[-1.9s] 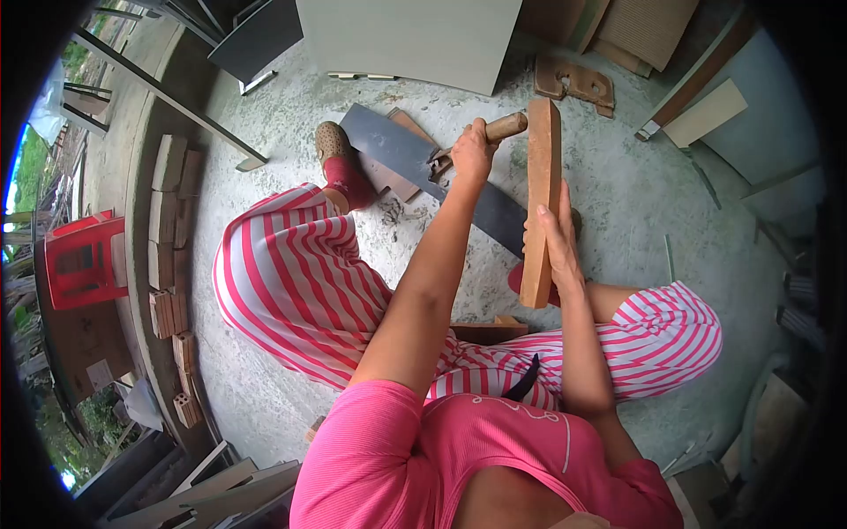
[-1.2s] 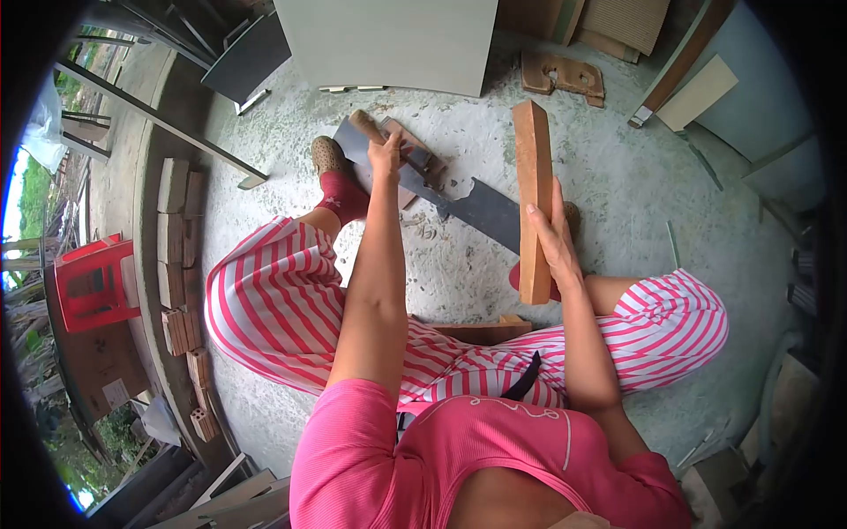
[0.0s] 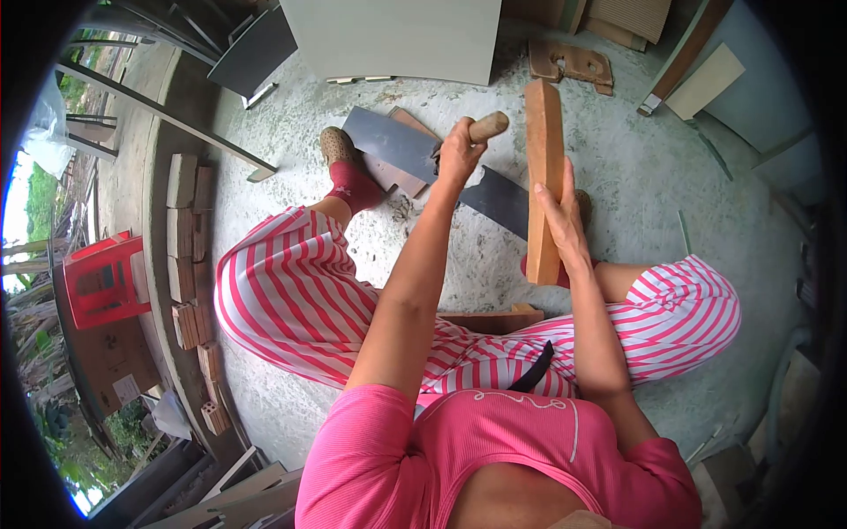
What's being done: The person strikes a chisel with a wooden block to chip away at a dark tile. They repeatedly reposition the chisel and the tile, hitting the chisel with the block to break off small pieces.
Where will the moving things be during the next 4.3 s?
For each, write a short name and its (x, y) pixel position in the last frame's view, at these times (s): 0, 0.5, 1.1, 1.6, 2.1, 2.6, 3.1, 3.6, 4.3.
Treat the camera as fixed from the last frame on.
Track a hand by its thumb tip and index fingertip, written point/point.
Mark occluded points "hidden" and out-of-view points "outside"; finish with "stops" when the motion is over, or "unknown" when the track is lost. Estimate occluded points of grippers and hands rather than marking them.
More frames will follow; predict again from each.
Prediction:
wooden-handled chisel: (464, 139) (467, 139) (449, 129) (425, 130) (477, 158) (467, 141) (465, 138) (464, 134) (387, 137)
long wooden block: (545, 181) (522, 179) (548, 174) (604, 108) (595, 126) (547, 166) (570, 158) (518, 170) (546, 177)
left hand: (486, 140)/(474, 127) (486, 144)/(477, 131) (465, 121)/(453, 116) (444, 120)/(433, 115) (490, 159)/(481, 147) (487, 145)/(473, 133) (484, 137)/(468, 127) (478, 135)/(464, 127) (396, 120)/(386, 123)
right hand: (540, 186)/(569, 160) (513, 197)/(550, 160) (546, 189)/(569, 155) (593, 116)/(658, 56) (571, 166)/(622, 108) (533, 200)/(580, 151) (561, 177)/(597, 138) (517, 185)/(549, 141) (544, 181)/(568, 156)

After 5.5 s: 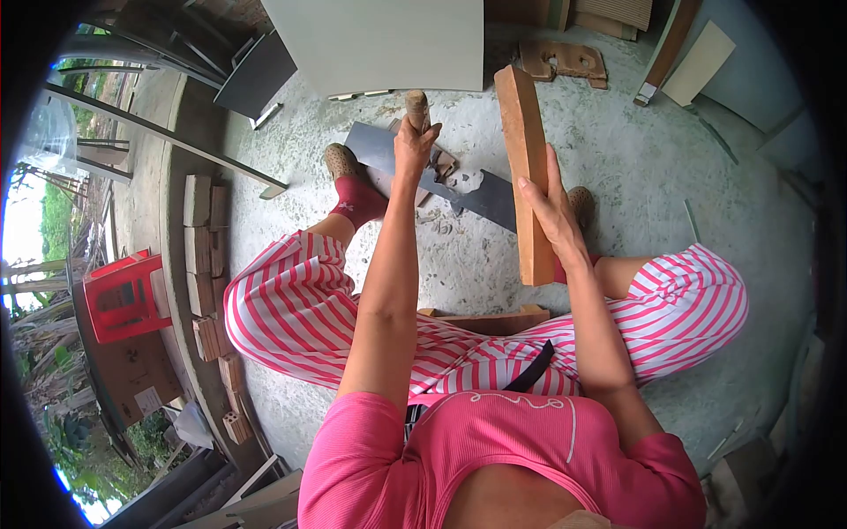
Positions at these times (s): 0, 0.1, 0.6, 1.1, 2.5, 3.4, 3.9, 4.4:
wooden-handled chisel: (418, 132) (422, 130) (435, 128) (440, 122) (419, 132) (439, 130) (438, 136) (434, 137)
long wooden block: (528, 173) (531, 169) (523, 169) (536, 77) (544, 195) (537, 161) (492, 141) (480, 136)
left hand: (440, 124)/(420, 118) (443, 125)/(422, 119) (458, 128)/(435, 118) (461, 126)/(440, 117) (440, 128)/(418, 124) (460, 132)/(437, 124) (457, 135)/(439, 128) (453, 135)/(435, 128)
right hand: (524, 180)/(550, 148) (525, 178)/(552, 144) (516, 181)/(546, 140) (518, 73)/(570, 26) (541, 200)/(562, 166) (534, 171)/(561, 125) (470, 148)/(493, 107) (461, 147)/(477, 101)

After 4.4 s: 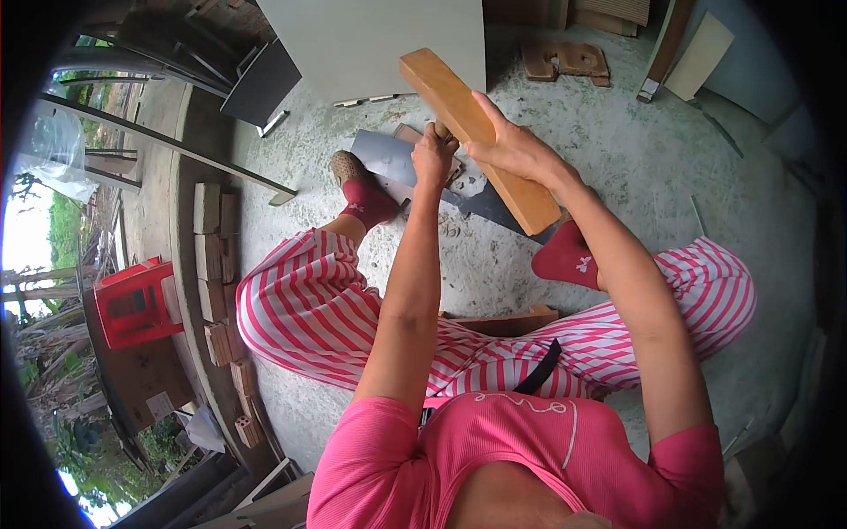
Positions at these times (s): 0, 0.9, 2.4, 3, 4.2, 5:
wooden-handled chisel: (438, 140) (433, 137) (397, 134) (372, 158) (398, 161) (401, 150)
long wooden block: (482, 138) (508, 65) (541, 195) (507, 207) (522, 210) (520, 207)
left hand: (457, 138)/(439, 132) (450, 137)/(432, 131) (408, 124)/(406, 126) (377, 143)/(373, 146) (411, 146)/(390, 147) (417, 141)/(399, 143)
right hand: (463, 149)/(478, 103) (475, 29)/outside (544, 197)/(552, 171) (507, 215)/(521, 177) (518, 222)/(537, 176) (514, 219)/(535, 169)

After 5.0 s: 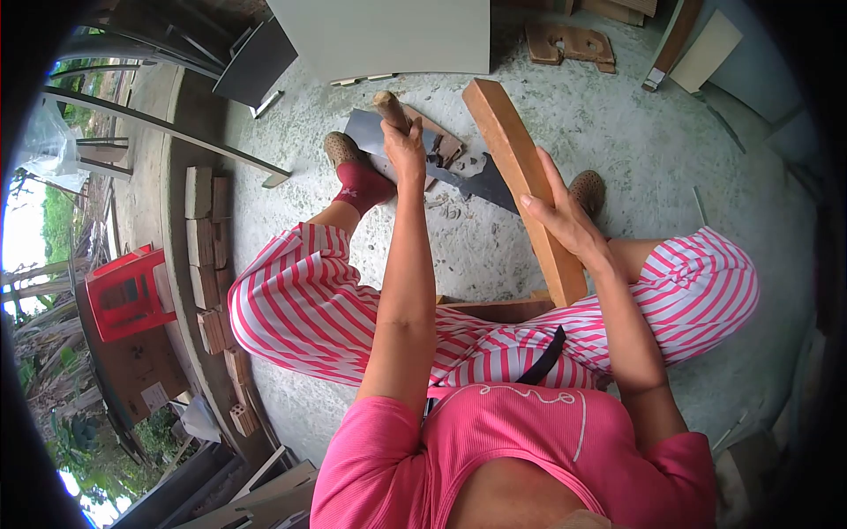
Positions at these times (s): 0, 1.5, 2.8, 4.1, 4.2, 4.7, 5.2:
wooden-handled chisel: (402, 128) (380, 127) (392, 135) (387, 137) stops
long wooden block: (531, 189) (482, 91) (480, 108) (292, 70) (272, 88) (328, 69) (409, 118)
left hand: (419, 119)/(400, 121) (394, 112)/(380, 123) (406, 119)/(387, 129) (396, 122)/(383, 133) stops
right hand: (525, 201)/(545, 151) (461, 80)/(463, 59) (460, 112)/(475, 65) (189, 109)/(223, 70) (155, 129)/(182, 68) (231, 98)/(238, 32) (388, 131)/(393, 75)

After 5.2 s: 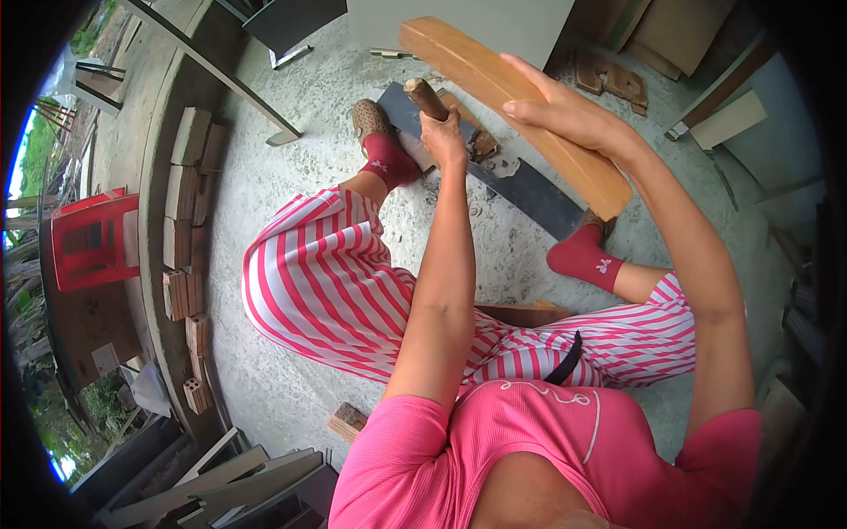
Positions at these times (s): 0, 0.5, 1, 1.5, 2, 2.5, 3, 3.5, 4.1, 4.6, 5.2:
wooden-handled chisel: (439, 115) (421, 130) (423, 132) (429, 131) (448, 134) (440, 136) (449, 132) (455, 135) (439, 121) (456, 125) (462, 137)
long wooden block: (521, 106) (603, 213) (598, 214) (594, 214) (582, 99) (406, 61) (409, 64) (439, 87) (613, 146) (638, 192) (523, 133)
left hand: (455, 106)/(437, 110) (435, 112)/(421, 118) (431, 112)/(413, 122) (436, 119)/(412, 125) (462, 119)/(429, 119) (456, 122)/(430, 119) (461, 123)/(438, 116) (473, 128)/(448, 118) (454, 110)/(440, 110) (468, 119)/(456, 114) (483, 124)/(467, 105)
right hand: (511, 111)/(507, 59) (613, 215)/(607, 191) (606, 217)/(608, 186) (604, 217)/(603, 191) (575, 122)/(589, 12) (410, 67)/outside (401, 94)/(381, 7) (448, 118)/(404, 53) (618, 157)/(624, 104) (646, 201)/(650, 165) (516, 153)/(505, 81)

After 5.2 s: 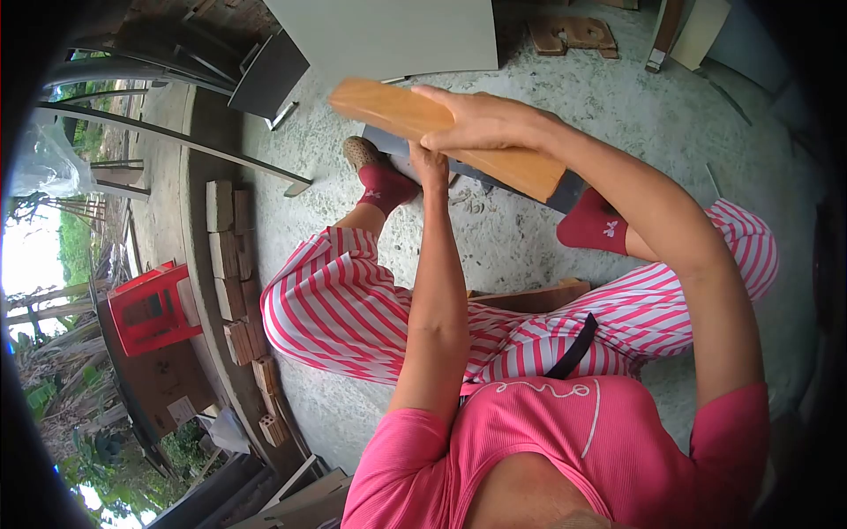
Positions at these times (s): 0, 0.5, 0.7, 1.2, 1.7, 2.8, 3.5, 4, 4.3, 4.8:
wooden-handled chisel: (427, 148) (426, 145) (422, 141) (426, 139) (419, 140) (438, 133) (439, 134) (414, 149) (413, 166) (411, 144)
long wooden block: (447, 132) (443, 125) (459, 110) (442, 114) (436, 103) (530, 132) (455, 88) (508, 128) (529, 140) (537, 135)
left hand: (441, 129)/(422, 117) (439, 129)/(422, 118) (434, 132)/(419, 125) (441, 128)/(420, 116) (434, 132)/(420, 125) (455, 132)/(446, 126) (462, 131)/(448, 119) (427, 143)/(419, 139) (404, 154)/(408, 155) (421, 133)/(406, 133)
right hand: (441, 154)/(418, 91) (441, 145)/(413, 88) (451, 136)/(441, 75) (445, 143)/(427, 69) (434, 131)/(425, 53) (526, 150)/(537, 94) (451, 117)/(445, 38) (496, 145)/(506, 86) (527, 152)/(536, 100) (536, 147)/(544, 95)

